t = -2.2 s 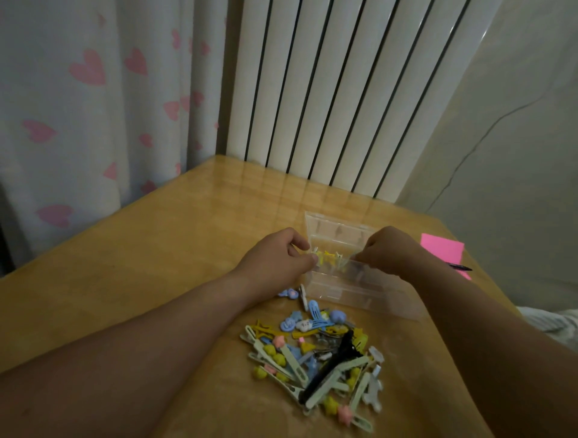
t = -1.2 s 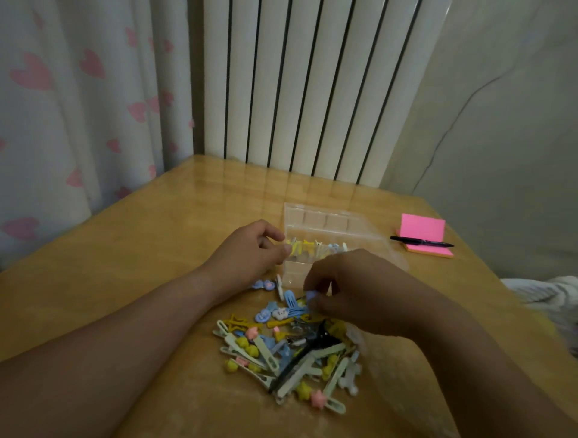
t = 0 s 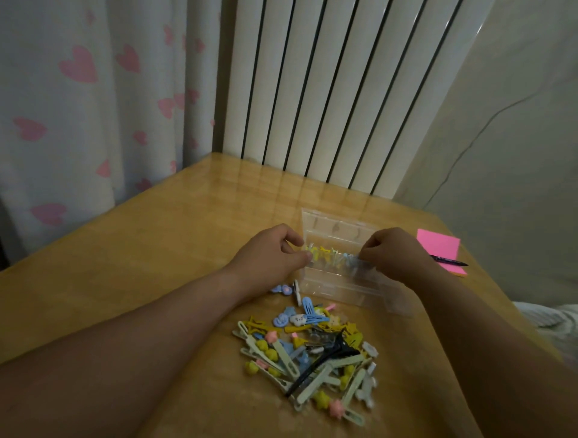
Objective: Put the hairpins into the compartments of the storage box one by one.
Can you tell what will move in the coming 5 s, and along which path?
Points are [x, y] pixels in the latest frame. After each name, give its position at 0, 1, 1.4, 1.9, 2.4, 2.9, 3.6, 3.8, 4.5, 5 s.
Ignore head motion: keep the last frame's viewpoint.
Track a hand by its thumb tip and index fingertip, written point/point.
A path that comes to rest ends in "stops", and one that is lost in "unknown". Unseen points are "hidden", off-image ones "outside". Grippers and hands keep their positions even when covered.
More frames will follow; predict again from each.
blue hair clip with white charm: [301, 320] [301, 320] [301, 319] [373, 240] [359, 261] hidden hidden hidden hidden hidden
blue slotted hair clip: [308, 306] [308, 306] [308, 306] [308, 306] [308, 306] [308, 306] [333, 280] [383, 243] [368, 266] hidden
right hand: [363, 256]/[364, 259] [303, 315]/[295, 305] [303, 318]/[305, 310] [369, 235]/[372, 227] [354, 251]/[364, 248] [329, 278]/[327, 279] [343, 266]/[345, 269] [385, 231]/[388, 233] [379, 250]/[381, 252] [332, 289]/[324, 289]

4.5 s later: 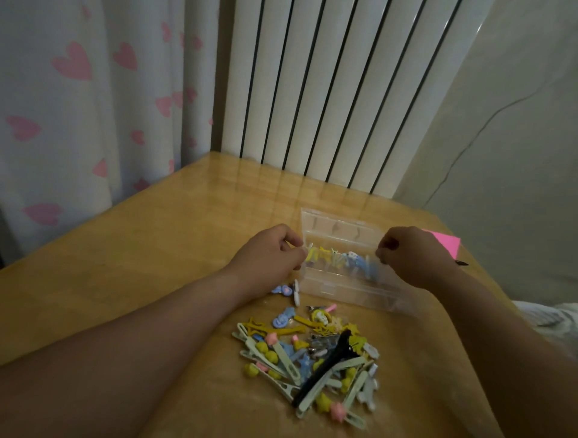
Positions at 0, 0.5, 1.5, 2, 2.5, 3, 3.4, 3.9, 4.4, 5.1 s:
light blue flower hair clip: [284, 318] [284, 318] [280, 311] [380, 238] [369, 258] hidden hidden hidden hidden hidden
small metal hair clip: hidden hidden hidden [311, 309] [311, 309] [311, 309] [311, 309] [309, 312] [373, 247] hidden
right hand: [380, 250]/[381, 252] [332, 290]/[325, 290] [282, 301]/[285, 293] [380, 230]/[381, 242] [370, 255]/[379, 261] [362, 253]/[360, 259] [317, 308]/[310, 299] [315, 305]/[316, 306] [378, 246]/[381, 253] [366, 249]/[365, 257]

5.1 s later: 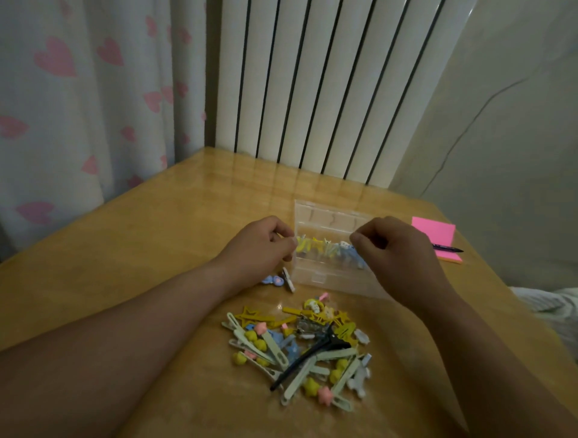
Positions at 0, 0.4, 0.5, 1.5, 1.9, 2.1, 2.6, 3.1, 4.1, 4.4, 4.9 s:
round yellow and white hair clip: [312, 306] [312, 306] [311, 305] [379, 241] [378, 255] stops
small pink hair clip: [323, 296] [323, 296] [323, 296] [323, 296] [323, 296] [323, 296] [323, 296] [320, 299] [332, 260] [383, 256] hidden
left hand: [295, 237]/[293, 238] [293, 238]/[293, 238] [293, 238]/[293, 238] [294, 237]/[293, 238] [294, 238]/[292, 240] [295, 237]/[292, 241] [313, 250]/[307, 241] [309, 251]/[301, 258] [298, 247]/[298, 254] stops
right hand: [356, 237]/[355, 245] [311, 300]/[302, 287] [312, 303]/[306, 292] [379, 239]/[383, 240] [383, 249]/[384, 249] [383, 236]/[381, 239] [347, 257]/[350, 260] [323, 297]/[328, 294] [332, 260]/[339, 267] [381, 249]/[392, 253] [378, 228]/[382, 236]

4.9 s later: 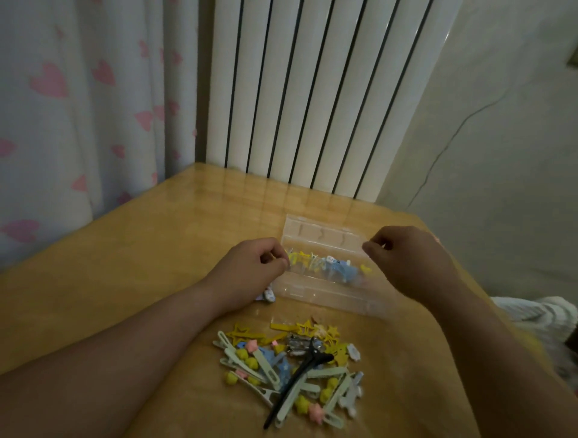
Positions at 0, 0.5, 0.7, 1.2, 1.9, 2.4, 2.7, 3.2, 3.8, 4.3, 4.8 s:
small pale yellow hair clip: [317, 327] [317, 327] [323, 319] [369, 266] hidden hidden hidden hidden hidden hidden hidden
yellow star hair clip: [331, 331] [331, 331] [331, 331] [331, 331] [331, 331] [331, 331] [333, 330] [348, 293] [366, 250] [372, 270] hidden
left hand: [286, 258]/[287, 267] [277, 251]/[287, 247] [273, 250]/[280, 244] [277, 253]/[283, 245] stops
right hand: [365, 241]/[368, 249] [320, 311]/[307, 308] [322, 303]/[317, 304] [373, 260]/[370, 264] [372, 267]/[368, 272] [337, 328]/[334, 324] [330, 329]/[335, 324] [342, 320]/[344, 325] [371, 248]/[368, 253] [380, 261]/[378, 264] [326, 292]/[322, 292]

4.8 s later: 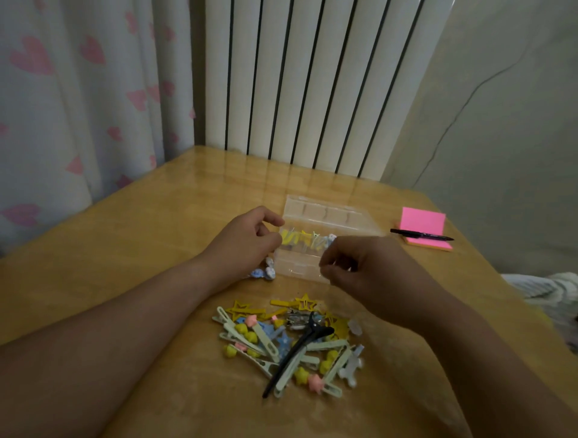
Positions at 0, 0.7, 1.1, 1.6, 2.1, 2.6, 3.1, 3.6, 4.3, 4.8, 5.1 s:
pale yellow star hair clip: [322, 308] [324, 310] [321, 304] [375, 244] hidden hidden hidden hidden hidden hidden hidden
small yellow hair clip: hidden hidden hidden [340, 329] [340, 329] [340, 329] [340, 329] [340, 322] [376, 241] [368, 249] hidden
left hand: [278, 234]/[283, 224] [278, 234]/[283, 224] [278, 234]/[283, 223] [279, 233]/[284, 223] [277, 234]/[287, 224] [280, 236]/[289, 235] [279, 238]/[287, 235] [280, 238]/[288, 234] [280, 238]/[287, 237] [279, 231]/[287, 232] [280, 233]/[287, 232]
right hand: [325, 268]/[322, 268] [322, 308]/[326, 297] [318, 308]/[328, 301] [378, 239]/[381, 244] [387, 231]/[384, 238] [312, 283]/[304, 281] [339, 326]/[340, 318] [341, 323]/[341, 321] [384, 235]/[380, 240] [380, 228]/[374, 227] [316, 295]/[308, 291]

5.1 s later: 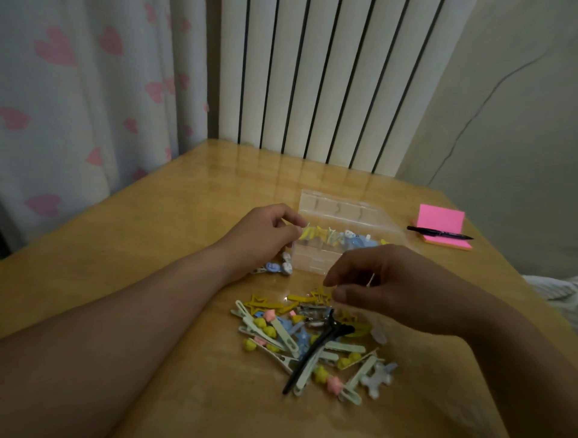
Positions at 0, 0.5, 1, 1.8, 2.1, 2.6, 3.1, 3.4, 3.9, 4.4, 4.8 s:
yellow bar hair clip: [298, 298] [298, 298] [303, 299] [377, 207] [388, 235] hidden hidden hidden hidden hidden hidden
yellow bar hair clip: [287, 308] [287, 308] [287, 308] [287, 308] [287, 308] [287, 308] [286, 308] [294, 291] [394, 227] [386, 242] hidden
left hand: [297, 227]/[304, 226] [297, 229]/[305, 226] [296, 228]/[304, 227] [297, 228]/[305, 226] [295, 228]/[303, 227] [297, 229]/[304, 224] [297, 227]/[303, 223] [297, 226]/[304, 223] [297, 226]/[304, 221] [297, 228]/[304, 222] [284, 212]/[295, 214]
right hand: [335, 291]/[327, 286] [309, 298]/[298, 293] [315, 300]/[319, 300] [386, 211]/[390, 224] [395, 238]/[410, 242] [327, 252]/[323, 254] [296, 305]/[290, 299] [312, 288]/[311, 293] [405, 226]/[403, 228] [396, 231]/[393, 236] [351, 236]/[346, 236]

